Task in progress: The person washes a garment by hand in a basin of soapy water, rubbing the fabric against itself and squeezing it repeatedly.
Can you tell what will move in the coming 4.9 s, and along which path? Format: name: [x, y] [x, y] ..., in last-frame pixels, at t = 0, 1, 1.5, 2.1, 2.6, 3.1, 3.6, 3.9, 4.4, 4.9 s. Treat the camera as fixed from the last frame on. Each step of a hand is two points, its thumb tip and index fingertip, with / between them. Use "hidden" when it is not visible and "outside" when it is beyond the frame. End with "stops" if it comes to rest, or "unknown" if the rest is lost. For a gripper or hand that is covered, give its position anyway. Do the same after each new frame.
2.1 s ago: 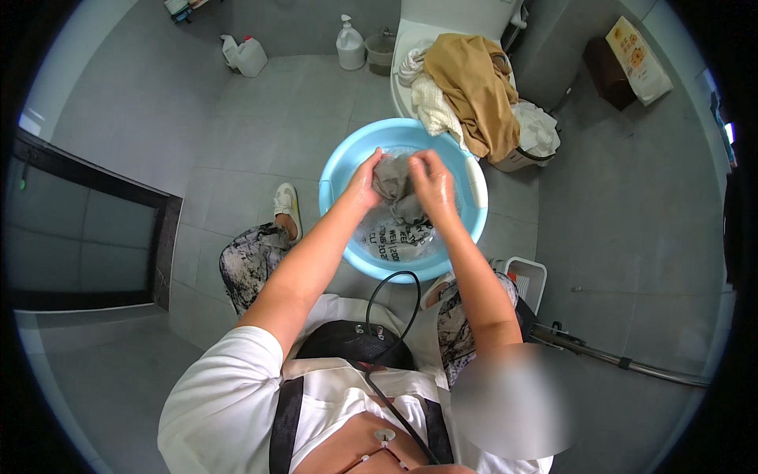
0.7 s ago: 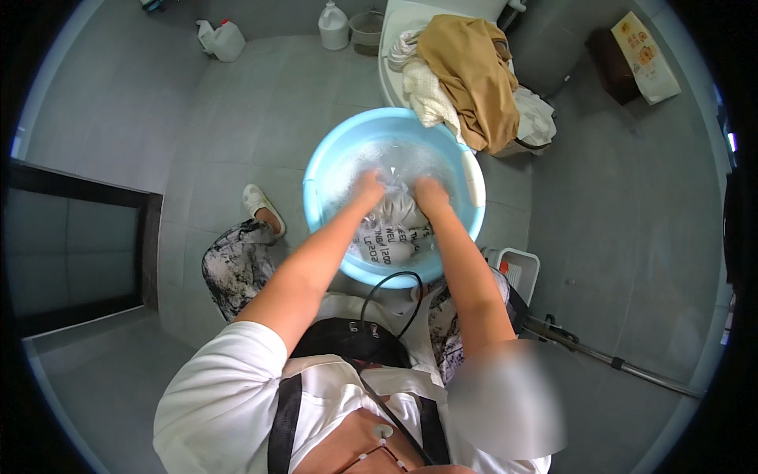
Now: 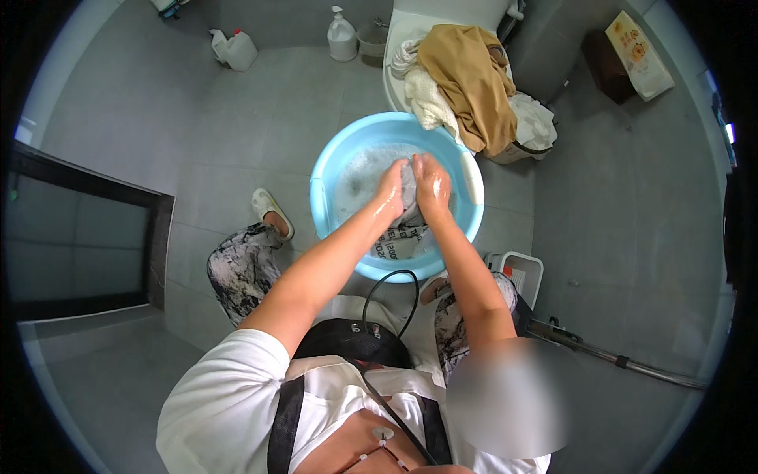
gray garment with black lettering: [404, 210] [402, 177] [436, 150] [411, 183] [402, 217] [402, 211] [394, 197] [398, 205] [412, 197] [404, 216]
left hand: [397, 156]/[410, 162] [405, 106]/[408, 108] [450, 31]/[459, 38] [353, 141]/[355, 140] [375, 194]/[377, 167] [369, 182]/[365, 171] [381, 156]/[404, 160] [390, 170]/[401, 172] [359, 156]/[375, 159] [365, 172]/[368, 174]
right hand: [408, 163]/[415, 168] [419, 185]/[435, 138] [417, 192]/[413, 169] [429, 187]/[437, 165] [410, 199]/[410, 176] [418, 180]/[413, 170] [406, 218]/[385, 201] [412, 198]/[403, 186] [433, 175]/[428, 161] [414, 200]/[423, 194]

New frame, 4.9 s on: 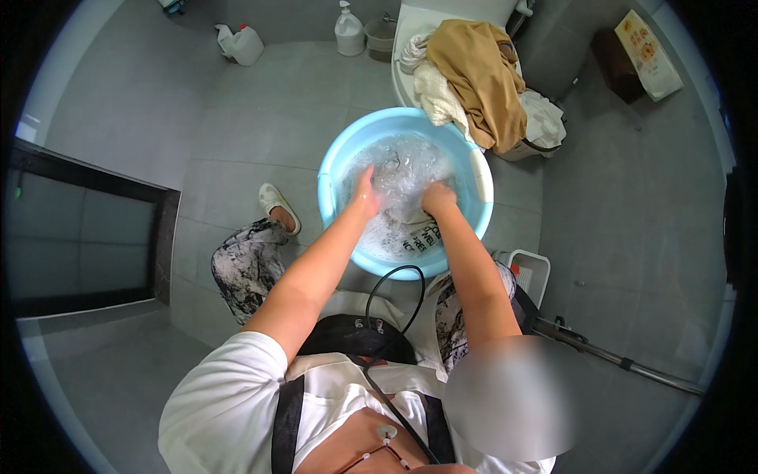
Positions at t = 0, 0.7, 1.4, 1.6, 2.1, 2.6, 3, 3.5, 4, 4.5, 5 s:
gray garment with black lettering: [409, 211] [412, 188] [408, 200] [412, 191] [413, 202] [413, 195] [414, 193] [409, 205] [398, 197] [404, 203] [411, 206]
left hand: [370, 166]/[373, 168] [374, 147]/[391, 151] [395, 149]/[405, 156] [388, 147]/[393, 150] [384, 184]/[378, 162] [374, 149]/[375, 150] [388, 166]/[379, 149] [379, 179]/[378, 166] [376, 150]/[395, 157] [389, 158]/[400, 160] [401, 161]/[410, 166]
right hand: [420, 195]/[428, 189] [436, 149]/[420, 139] [412, 165]/[417, 161] [425, 161]/[431, 158] [426, 183]/[430, 168] [436, 157]/[437, 158] [431, 167]/[436, 154] [423, 184]/[428, 171] [401, 204]/[397, 164] [410, 170]/[415, 159] [420, 155]/[426, 157]

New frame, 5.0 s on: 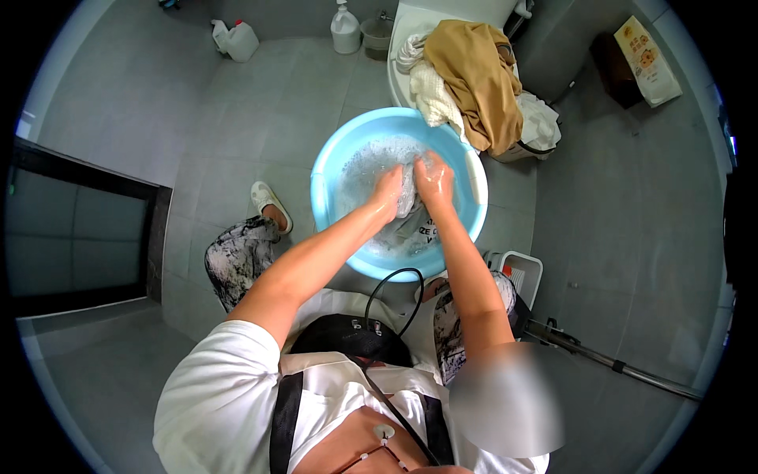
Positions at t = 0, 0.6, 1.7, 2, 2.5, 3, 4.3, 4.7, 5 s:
gray garment with black lettering: [407, 206] [410, 208] [399, 203] [406, 190] [405, 213] [393, 193] [404, 205] [405, 198] [403, 194]
left hand: [398, 161]/[407, 166] [379, 194]/[386, 175] [387, 151]/[402, 155] [373, 150]/[380, 155] [387, 188]/[380, 177] [368, 141]/[387, 147] [387, 174]/[376, 159] [386, 165]/[372, 163] [386, 146]/[404, 153]
right hand: [418, 155]/[424, 157] [410, 205]/[423, 189] [401, 172]/[408, 161] [428, 162]/[438, 159] [418, 202]/[419, 191] [398, 178]/[399, 157] [420, 198]/[421, 182] [424, 191]/[430, 180] [413, 203]/[409, 159]

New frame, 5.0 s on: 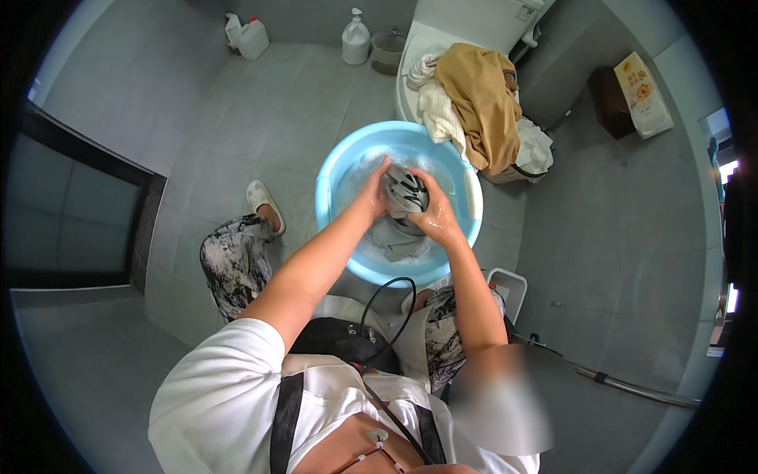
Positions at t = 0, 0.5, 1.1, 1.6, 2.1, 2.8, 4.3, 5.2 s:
gray garment with black lettering: [403, 205] [395, 220] [399, 199] [399, 219] [388, 200] [412, 199] [423, 187] [412, 199]
left hand: [390, 158]/[406, 166] [410, 159]/[414, 173] [375, 158]/[378, 153] [381, 176]/[384, 175] [383, 153]/[400, 160] [382, 147]/[394, 152] [385, 165]/[403, 151] [406, 157]/[418, 161]
right hand: [413, 214]/[413, 172] [397, 192]/[406, 188] [408, 195]/[417, 167] [417, 196]/[419, 186] [377, 221]/[380, 193] [439, 171]/[429, 170] [474, 171]/[460, 159] [424, 180]/[433, 163]

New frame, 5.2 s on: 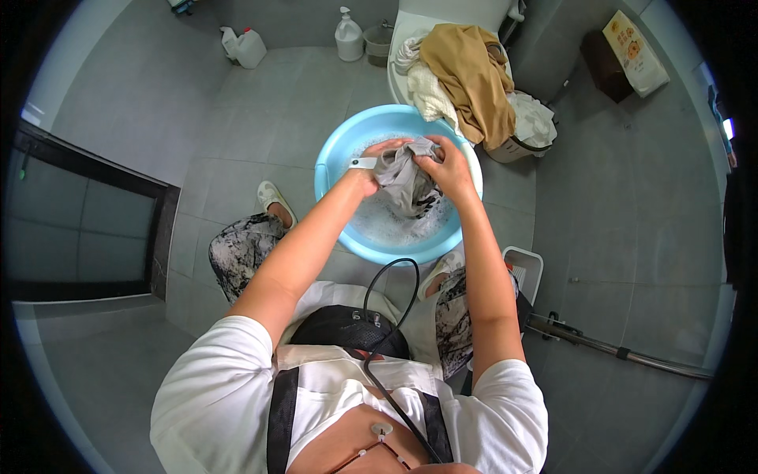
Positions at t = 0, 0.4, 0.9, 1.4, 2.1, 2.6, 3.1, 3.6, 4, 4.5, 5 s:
gray garment with black lettering: [409, 180] [402, 190] [404, 205] [409, 201] [426, 148] [409, 96] [422, 142] [402, 187] [400, 207] [384, 173] [382, 174]
left hand: [398, 139]/[411, 142] [384, 156]/[382, 158] [386, 167]/[386, 171] [403, 151]/[415, 160] [390, 164]/[384, 137] [417, 140]/[380, 66] [385, 159]/[373, 139] [388, 192]/[384, 155] [382, 196]/[380, 185] [363, 163]/[363, 147] [369, 129]/[392, 140]
right hand: [417, 159]/[426, 142] [415, 155]/[425, 160] [412, 172]/[419, 173] [418, 151]/[426, 154] [459, 56]/[456, 56] unknown

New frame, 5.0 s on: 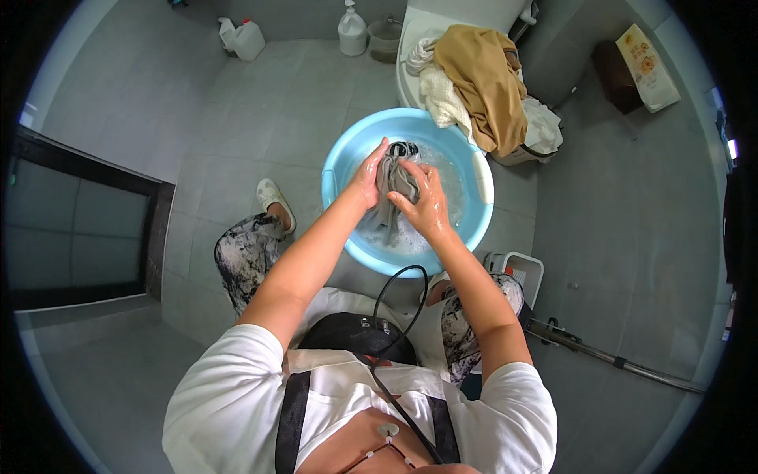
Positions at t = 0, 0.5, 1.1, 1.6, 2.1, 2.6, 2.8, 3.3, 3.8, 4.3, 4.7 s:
gray garment with black lettering: [396, 185] [407, 205] [404, 207] [400, 189] [396, 188] [393, 196] [399, 194] [402, 198] [392, 195] [422, 183] [412, 161]
left hand: [384, 138]/[406, 150] [405, 168]/[414, 173] [395, 197]/[398, 173] [382, 164]/[390, 158] [392, 146]/[411, 154] [395, 160]/[387, 155] [396, 184]/[392, 149] [384, 166]/[390, 158] [404, 152]/[413, 151] [417, 188]/[408, 156] [372, 174]/[363, 161]
right hand: [396, 196]/[406, 163] [418, 159]/[426, 156] [427, 210]/[425, 179] [422, 170]/[418, 158] [391, 193]/[393, 179] [427, 163]/[434, 162] [427, 177]/[429, 163] [423, 175]/[430, 168] [382, 173]/[396, 162] [460, 135]/[457, 142] [444, 50]/[467, 52]

